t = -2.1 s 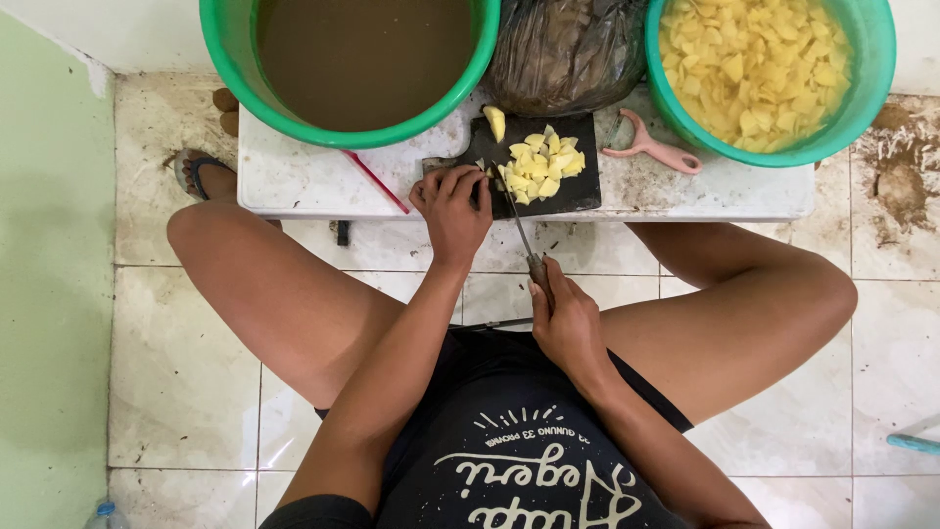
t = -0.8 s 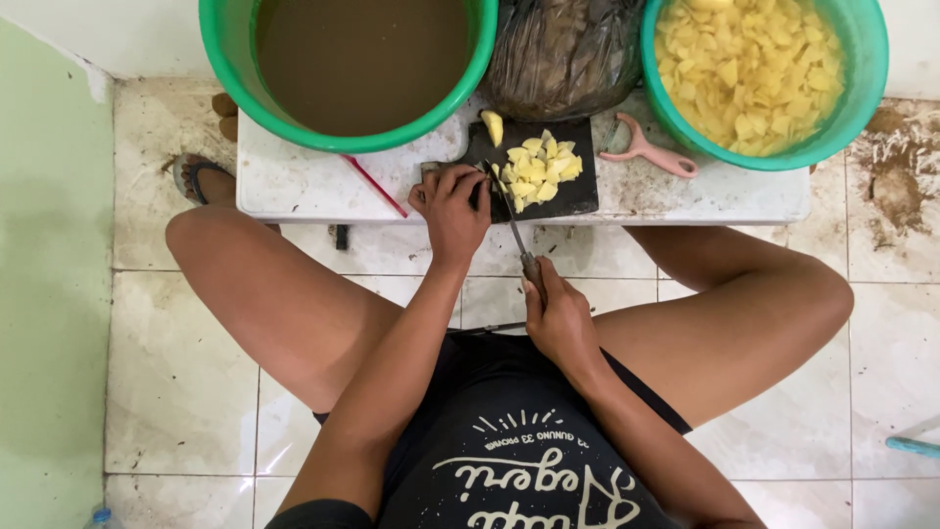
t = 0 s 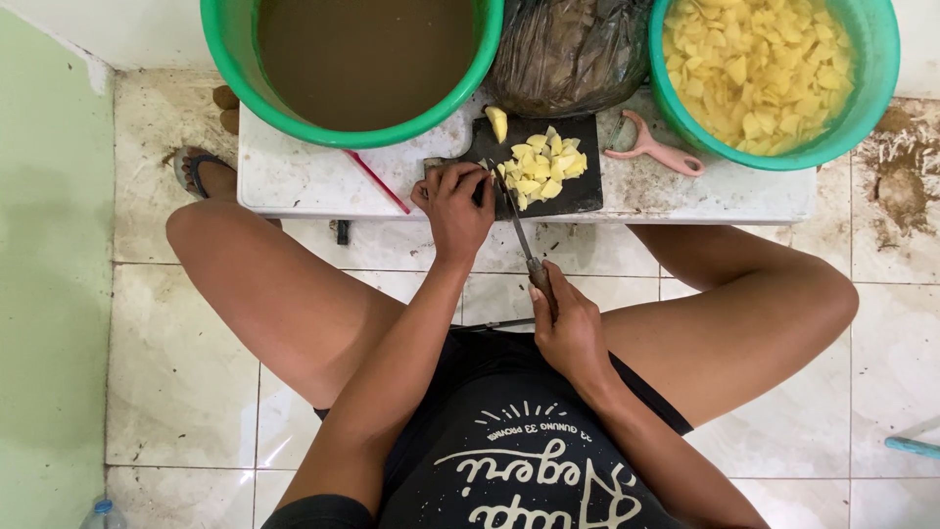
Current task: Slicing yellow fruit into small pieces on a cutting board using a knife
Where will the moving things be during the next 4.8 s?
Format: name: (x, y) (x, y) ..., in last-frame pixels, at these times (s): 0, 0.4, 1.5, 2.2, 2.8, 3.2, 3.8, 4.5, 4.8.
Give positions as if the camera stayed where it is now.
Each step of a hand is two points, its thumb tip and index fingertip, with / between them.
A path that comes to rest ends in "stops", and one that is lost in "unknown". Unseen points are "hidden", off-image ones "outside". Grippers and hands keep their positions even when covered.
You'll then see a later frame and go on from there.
knife with wooden handle: (524, 242) (521, 239) (529, 237) (580, 230) (635, 238) (582, 258) (571, 255) stops
left hand: (487, 173)/(487, 175) (488, 175)/(490, 176) (453, 195)/(462, 179) (569, 219)/(576, 198) (562, 199)/(562, 172) (519, 141)/(496, 121) (498, 128)/(497, 107) (487, 148)/(486, 125) (493, 157)/(493, 137)
right hand: (532, 290)/(544, 259) (526, 282)/(539, 253) (532, 278)/(544, 250) (586, 273)/(601, 241) (642, 290)/(662, 255) (590, 303)/(608, 277) (582, 298)/(600, 272) (579, 297)/(595, 272) (575, 295)/(592, 270)

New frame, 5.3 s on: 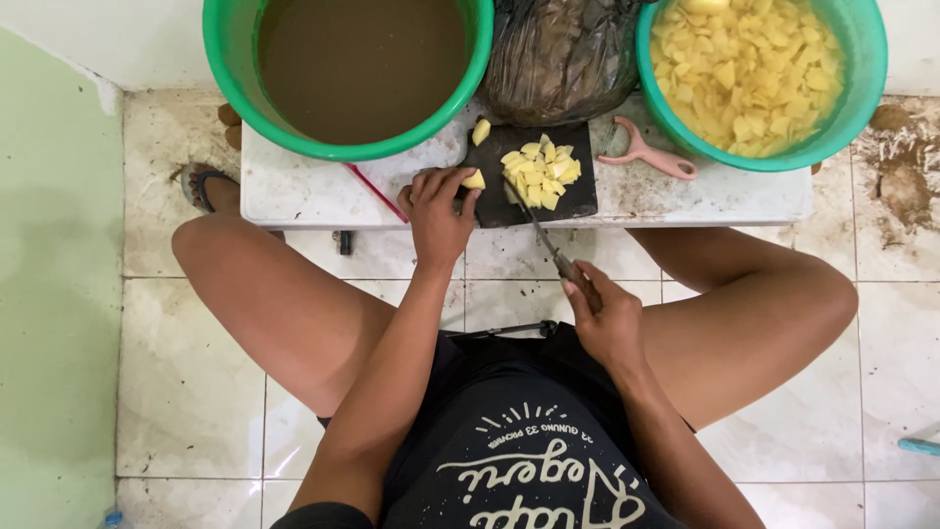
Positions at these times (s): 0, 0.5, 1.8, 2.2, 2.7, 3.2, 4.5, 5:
knife with wooden handle: (549, 247) (529, 252) (618, 223) (619, 223) (612, 221) (631, 224) (620, 222) (619, 222)
pile of yellow fruit slices: (539, 173) (539, 173) (561, 172) (562, 173) (566, 169) (555, 170) (549, 165) (547, 166)
left hand: (478, 187)/(474, 168) (477, 188)/(479, 170) (550, 179)/(558, 134) (549, 173)/(554, 135) (589, 171)/(566, 126) (557, 153)/(544, 125) (543, 166)/(565, 148) (529, 171)/(539, 156)
right hand: (569, 287)/(580, 265) (547, 295)/(555, 266) (623, 270)/(643, 244) (625, 272)/(644, 246) (620, 269)/(637, 243) (642, 273)/(658, 248) (635, 270)/(651, 247) (634, 272)/(648, 247)

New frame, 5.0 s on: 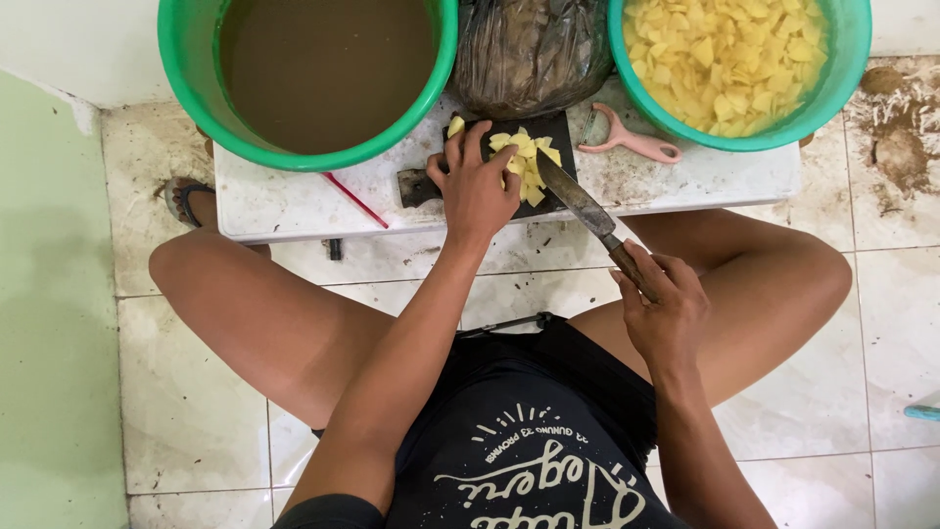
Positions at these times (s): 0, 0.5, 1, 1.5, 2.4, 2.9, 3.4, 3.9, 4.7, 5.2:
knife with wooden handle: (596, 219) (595, 220) (596, 221) (587, 212) (592, 212) (571, 221) (516, 244) stops
left hand: (505, 170)/(515, 153) (505, 148)/(508, 147) (498, 162)/(509, 150) (502, 173)/(511, 165) (502, 175)/(510, 144) (449, 181)/(456, 158) (451, 189)/(448, 172) (461, 185)/(456, 160) (475, 180)/(475, 165) (469, 177)/(472, 166)
right hand: (614, 270)/(626, 244) (610, 271)/(625, 245) (612, 271)/(627, 245) (602, 261)/(615, 233) (605, 259)/(622, 230) (603, 270)/(604, 244) (539, 284)/(543, 255) (536, 283)/(538, 257) (536, 287)/(542, 257) (529, 291)/(540, 260)

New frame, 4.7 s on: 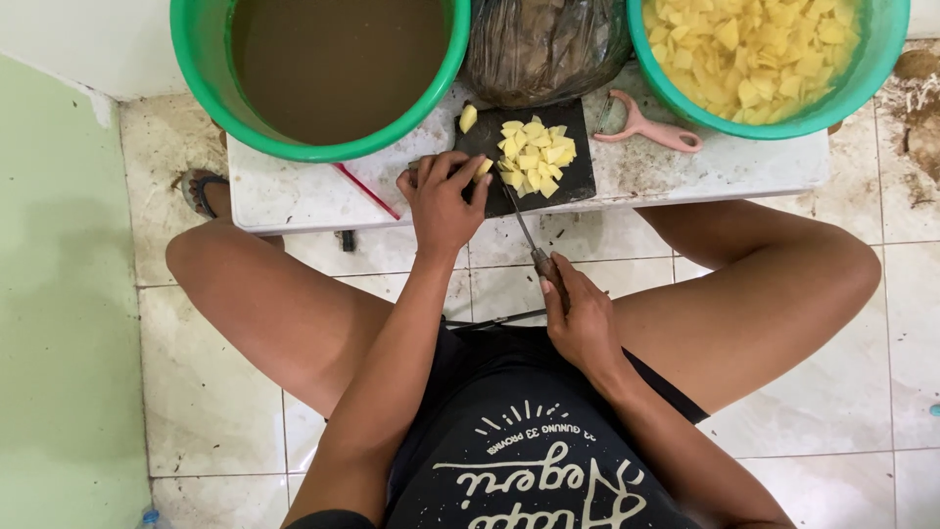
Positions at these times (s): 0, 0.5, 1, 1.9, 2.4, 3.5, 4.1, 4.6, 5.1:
knife with wooden handle: (529, 237) (528, 238) (523, 242) (514, 244) (515, 246) (513, 245) (505, 234) (527, 250) (515, 248)
right hand: (546, 282)/(553, 252) (539, 286)/(551, 254) (532, 291)/(544, 254) (520, 295)/(534, 257) (523, 297)/(537, 261) (521, 297)/(534, 260) (511, 281)/(526, 246) (535, 302)/(548, 263) (523, 299)/(535, 259)

